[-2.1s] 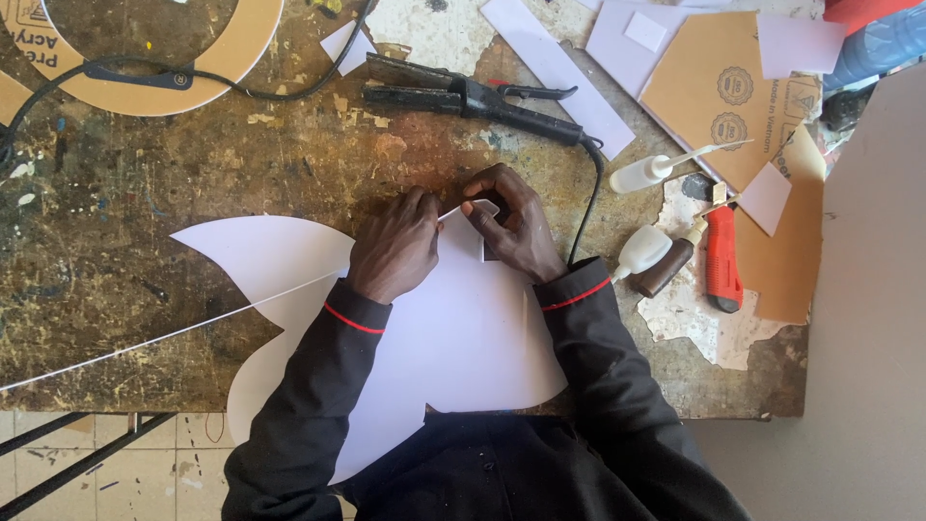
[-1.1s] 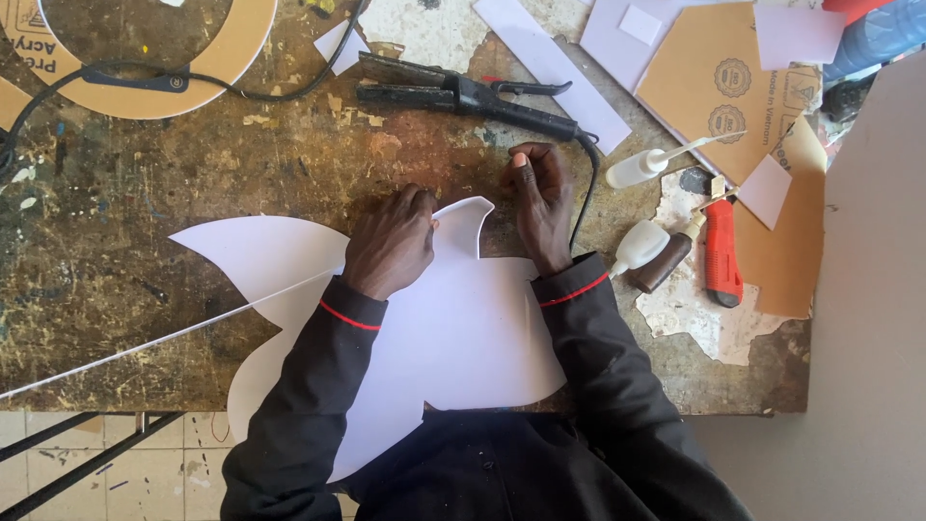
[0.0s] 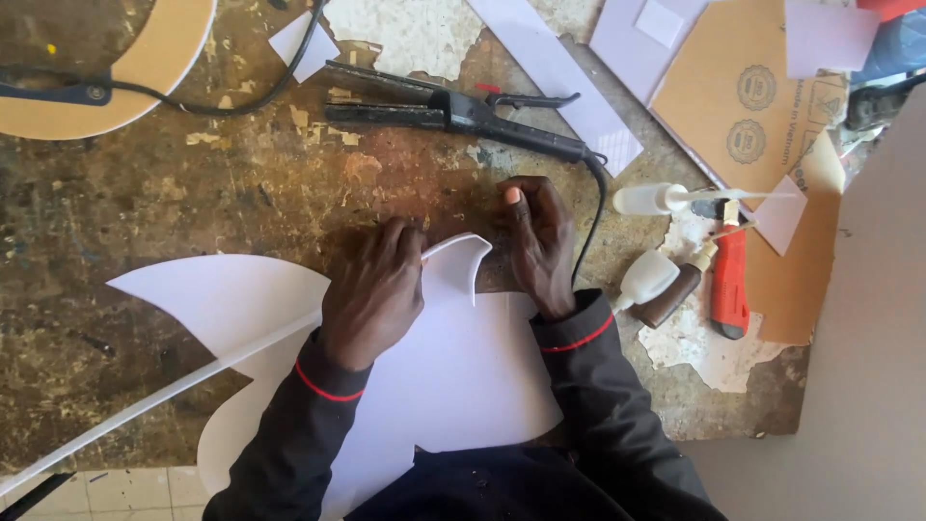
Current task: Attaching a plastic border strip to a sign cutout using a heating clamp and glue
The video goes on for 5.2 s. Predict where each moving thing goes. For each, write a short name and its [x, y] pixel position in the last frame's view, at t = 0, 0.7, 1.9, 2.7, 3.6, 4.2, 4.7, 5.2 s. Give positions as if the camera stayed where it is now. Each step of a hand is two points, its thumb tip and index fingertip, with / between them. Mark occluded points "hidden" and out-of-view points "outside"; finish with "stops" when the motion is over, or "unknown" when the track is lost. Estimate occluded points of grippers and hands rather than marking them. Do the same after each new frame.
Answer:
long white plastic strip: [260, 344] [262, 321] [231, 370] [217, 372] [235, 362] [241, 360] [222, 381] [212, 389]
left hand: [415, 261]/[414, 254] [399, 275]/[413, 261] [420, 259]/[415, 252] [414, 262]/[413, 244] [416, 261]/[412, 244] [430, 265]/[420, 244] [430, 250]/[437, 210] [443, 248]/[448, 208]
right hand: [513, 186]/[501, 183] [506, 195]/[505, 202] [469, 237]/[453, 221] [447, 254]/[434, 253] [456, 246]/[442, 225] [455, 248]/[439, 222] [452, 253]/[439, 214] [455, 246]/[454, 205]

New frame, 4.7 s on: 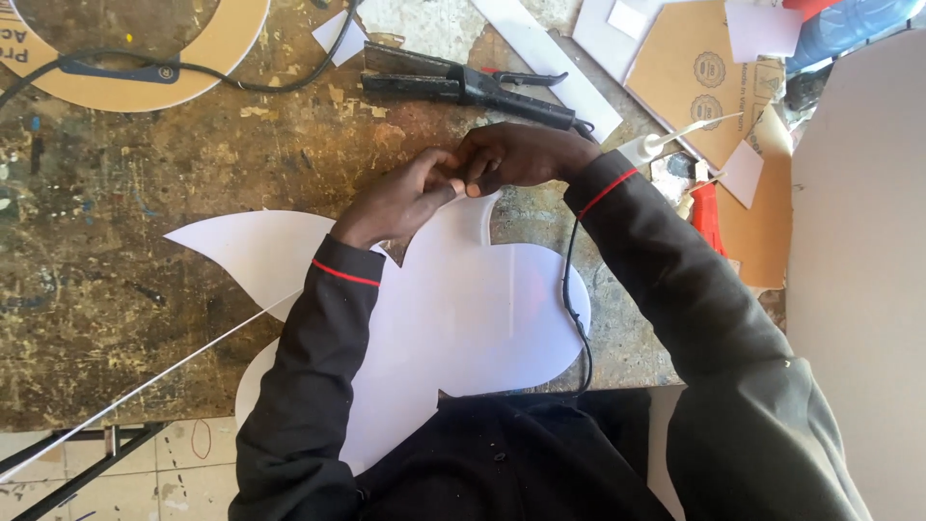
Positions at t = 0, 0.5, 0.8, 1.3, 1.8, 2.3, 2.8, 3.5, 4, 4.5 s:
left hand: [450, 190]/[453, 162] [462, 186]/[463, 159] [459, 190]/[467, 159] [424, 228]/[430, 217] [423, 226]/[422, 217] [429, 219]/[427, 214] [431, 218]/[430, 209] stops
right hand: [467, 196]/[453, 170] [469, 193]/[465, 165] [467, 190]/[468, 161] [465, 189]/[464, 178] [464, 187]/[470, 195] [466, 187]/[460, 194] [464, 191]/[460, 201] [464, 192]/[465, 201] stops

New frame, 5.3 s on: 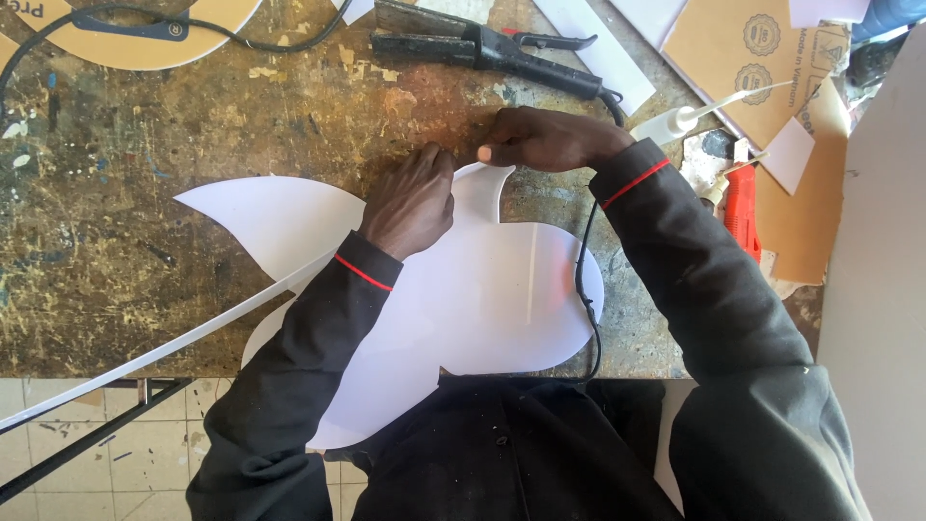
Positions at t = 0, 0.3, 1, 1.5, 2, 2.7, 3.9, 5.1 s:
right hand: [484, 154]/[487, 167] [475, 170]/[477, 171] [479, 160]/[468, 150] [475, 160]/[463, 158] [517, 126]/[513, 117] [552, 113]/[533, 124] [472, 156]/[460, 153] [483, 150]/[479, 148]

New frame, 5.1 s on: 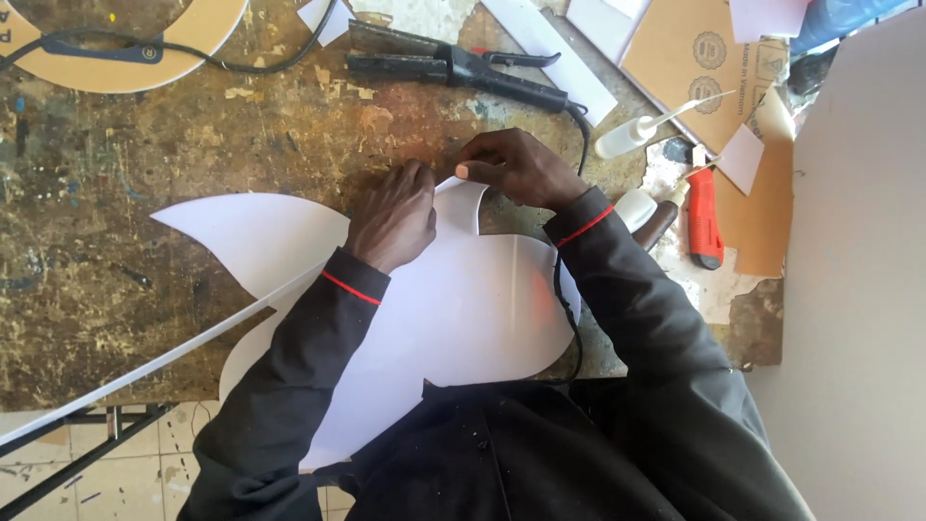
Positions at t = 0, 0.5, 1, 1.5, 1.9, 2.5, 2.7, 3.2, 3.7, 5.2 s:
long white plastic strip: [266, 301] [264, 302] [258, 308] [262, 302] [247, 311] [247, 308] [254, 306] [257, 305] [269, 302] [259, 278]
black heating clamp: [460, 67] [460, 67] [460, 67] [460, 67] [467, 62] [547, 53] [556, 60] [585, 107] [536, 113] [536, 113]
left hand: [426, 209]/[425, 192] [424, 204]/[422, 183] [426, 209]/[422, 188] [419, 204]/[419, 193] [419, 204]/[420, 192] [421, 201]/[424, 190] [422, 199]/[423, 191] [423, 207]/[425, 188] [425, 209]/[430, 194] [367, 219]/[374, 233]
right hand: [461, 162]/[456, 160] [458, 175]/[454, 151] [450, 149]/[432, 132] [515, 119]/[530, 78] [532, 98]/[555, 82] [599, 58]/[571, 58] [594, 62]/[573, 58] [637, 142]/[640, 110] [531, 183]/[592, 145] [537, 156]/[542, 141]

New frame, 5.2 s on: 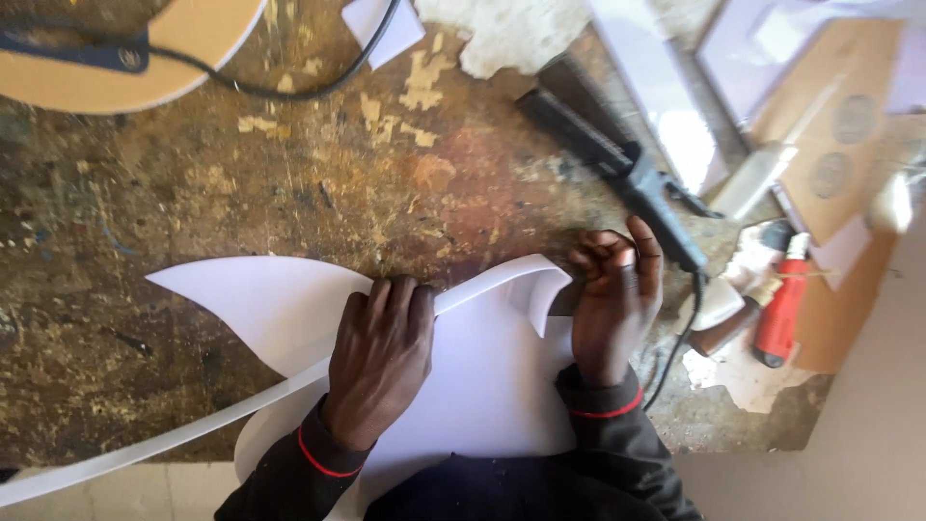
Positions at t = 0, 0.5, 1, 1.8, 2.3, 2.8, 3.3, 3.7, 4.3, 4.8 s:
long white plastic strip: [282, 389] [302, 394] [286, 387] [245, 383] [255, 386] [253, 399] [255, 407] [255, 405] [252, 414] [270, 399]
black heating clamp: [634, 177] [625, 150] [622, 133] [665, 128] [757, 265] [739, 384] [607, 463] [567, 364] [673, 319] [679, 166]
left hand: [410, 306]/[418, 326] [430, 314]/[419, 317] [425, 312]/[415, 298] [435, 288]/[419, 273] [428, 294]/[420, 273] [425, 300]/[415, 288] [425, 303]/[418, 296] [421, 307]/[424, 293] [414, 308]/[427, 292] [421, 305]/[410, 301]
right hand: [625, 251]/[630, 224] [736, 259]/[690, 251] [718, 217]/[664, 213] [755, 219]/[724, 213] [917, 435]/outside outside outside [533, 452]/[552, 410] [901, 422]/[874, 278] [813, 173]/[865, 141]

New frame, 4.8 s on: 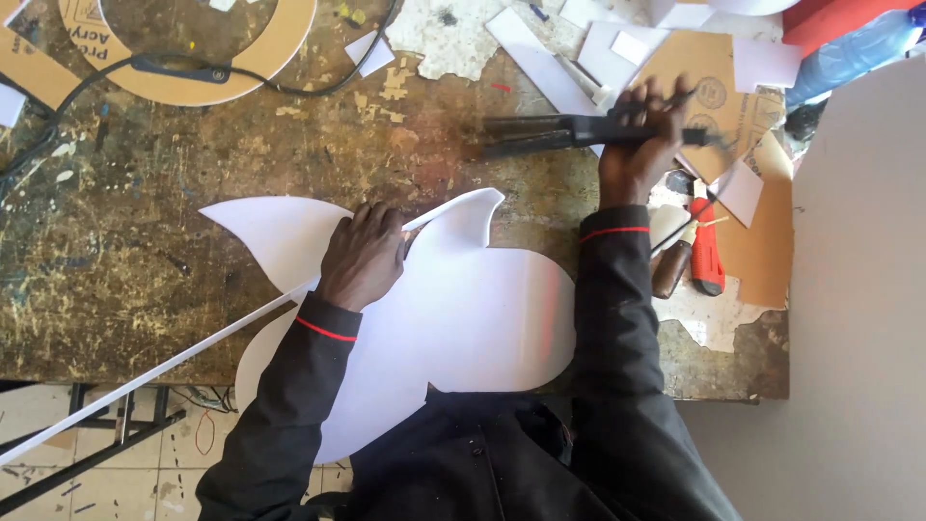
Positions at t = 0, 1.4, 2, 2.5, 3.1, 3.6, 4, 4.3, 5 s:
long white plastic strip: [278, 302] [281, 298] [283, 296] [285, 295] [289, 292] stops
black heating clamp: [586, 132] [616, 156] [627, 159] [645, 212] [658, 184] [651, 180] [660, 179] [723, 208] [764, 258]
right hand: [657, 99]/[684, 75] [683, 137]/[683, 105] [721, 136]/[701, 101] [777, 153]/[730, 75] [793, 132]/[746, 66] [791, 136]/[749, 68] [813, 154]/[773, 102] [888, 211]/[861, 164] outside/[893, 225]

